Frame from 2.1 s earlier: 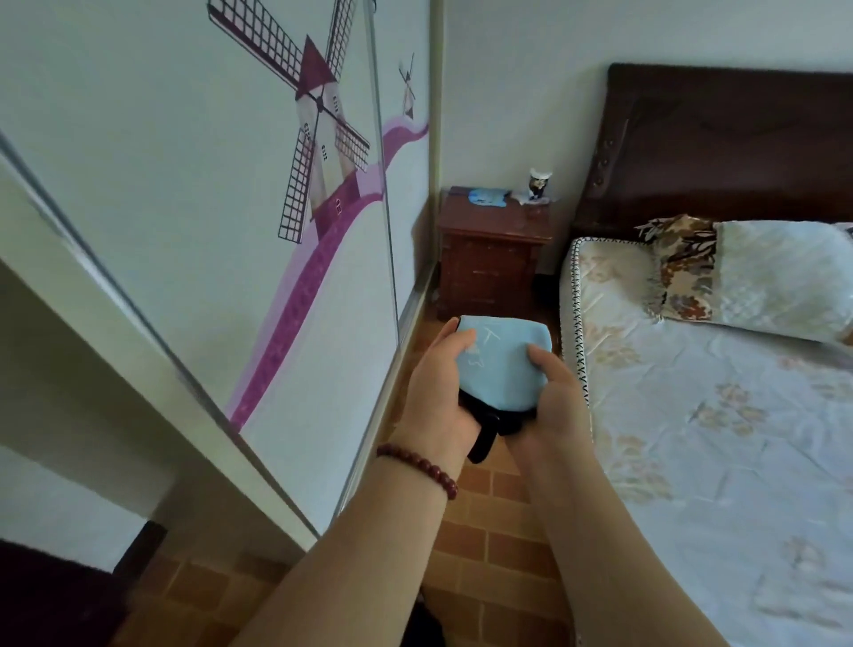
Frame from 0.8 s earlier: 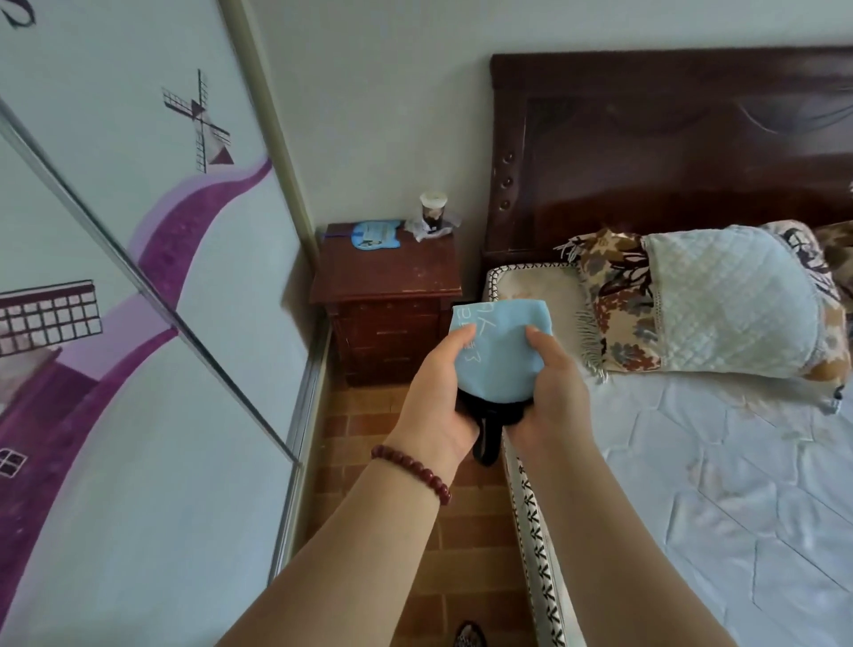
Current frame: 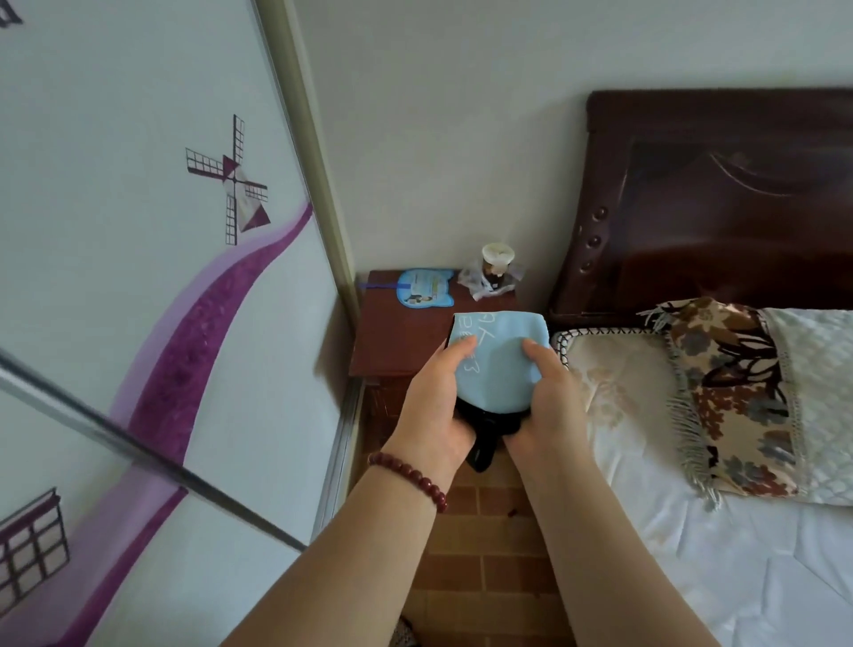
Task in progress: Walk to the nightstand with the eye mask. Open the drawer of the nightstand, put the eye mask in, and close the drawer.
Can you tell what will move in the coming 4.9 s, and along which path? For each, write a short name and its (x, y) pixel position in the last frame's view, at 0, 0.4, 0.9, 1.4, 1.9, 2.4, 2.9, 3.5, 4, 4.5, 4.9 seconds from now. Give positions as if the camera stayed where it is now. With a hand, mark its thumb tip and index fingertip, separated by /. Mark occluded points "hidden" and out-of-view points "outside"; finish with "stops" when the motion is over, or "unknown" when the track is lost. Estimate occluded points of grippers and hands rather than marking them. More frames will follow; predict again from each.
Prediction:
light blue eye mask with black strap: (497, 367) (468, 309) (467, 282) (452, 340) (444, 399) (444, 410) (439, 410) (426, 413) (428, 423) (429, 424) (412, 411)
red-brown wooden nightstand drawer: (399, 406) (399, 406) (399, 406) (399, 406) (399, 406) (399, 406) (399, 406) (439, 402) (441, 415) (441, 431) (438, 431)
left hand: (483, 341)/(495, 334) (452, 285)/(459, 282) (450, 263)/(455, 255) (438, 323)/(435, 314) (432, 386)/(431, 376) (433, 400)/(432, 392) (428, 402)/(428, 395) (414, 406)/(414, 399) (416, 414)/(415, 408) (418, 416)/(418, 416) (402, 405)/(400, 404)
right hand: (513, 345)/(506, 336) (482, 301)/(476, 291) (478, 275)/(474, 270) (461, 331)/(461, 323) (452, 393)/(450, 387) (450, 404)/(449, 400) (448, 403)/(439, 401) (442, 394)/(438, 399) (442, 410)/(437, 413) (444, 431)/(441, 431) (432, 419)/(435, 413)

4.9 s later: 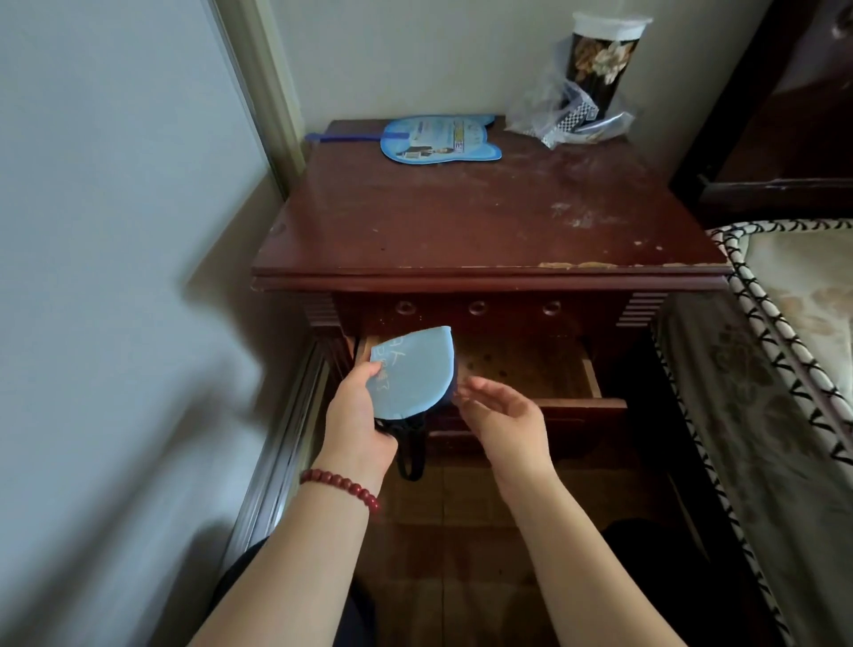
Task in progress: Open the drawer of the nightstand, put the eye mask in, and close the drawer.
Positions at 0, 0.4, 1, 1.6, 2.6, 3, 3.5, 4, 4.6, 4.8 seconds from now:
light blue eye mask with black strap: (412, 378) (404, 409) (415, 398) (445, 384) (432, 372) (428, 374) (425, 376) (422, 383) (421, 388) (422, 395)
red-brown wooden nightstand drawer: (476, 427) (474, 431) (476, 462) (472, 471) stops
left hand: (385, 361)/(381, 361) (383, 376)/(377, 374) (393, 370)/(387, 367) (418, 364)/(416, 354) (397, 388)/(394, 356) (399, 395)/(400, 371) (411, 397)/(409, 377) (408, 404)/(404, 374) (423, 371)/(421, 342) (427, 371)/(429, 338)
right hand: (461, 398)/(467, 382) (459, 415)/(451, 388) (453, 439)/(449, 430) (470, 397)/(467, 395) (463, 395)/(464, 393) (451, 401)/(461, 396) (448, 405)/(455, 406) (445, 405)/(457, 409) (438, 372)/(455, 358) (443, 374)/(457, 362)

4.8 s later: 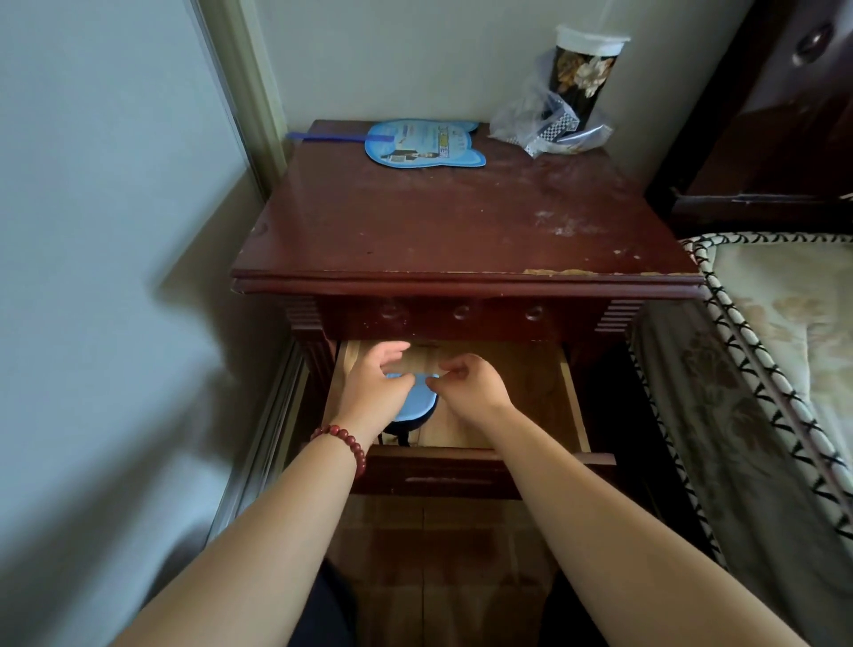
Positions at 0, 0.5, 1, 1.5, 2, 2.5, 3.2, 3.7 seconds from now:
light blue eye mask with black strap: (409, 402) (426, 417) (426, 417) (426, 417) (426, 417) (426, 417) hidden hidden
red-brown wooden nightstand drawer: (453, 478) (453, 478) (453, 478) (453, 478) (452, 441) (454, 424) (456, 384) (451, 373)
left hand: (410, 376)/(412, 343) (431, 400)/(443, 373) (452, 456)/(458, 416) (453, 473)/(466, 426) (445, 424)/(456, 404) (429, 407)/(429, 400) (440, 413)/(432, 359) (454, 413)/(432, 354)
right hand: (426, 378)/(439, 366) (452, 393)/(454, 385) (455, 431)/(454, 427) (457, 464)/(457, 444) (463, 419)/(463, 410) (460, 398)/(493, 412) (481, 395)/(489, 354) (474, 403)/(480, 350)

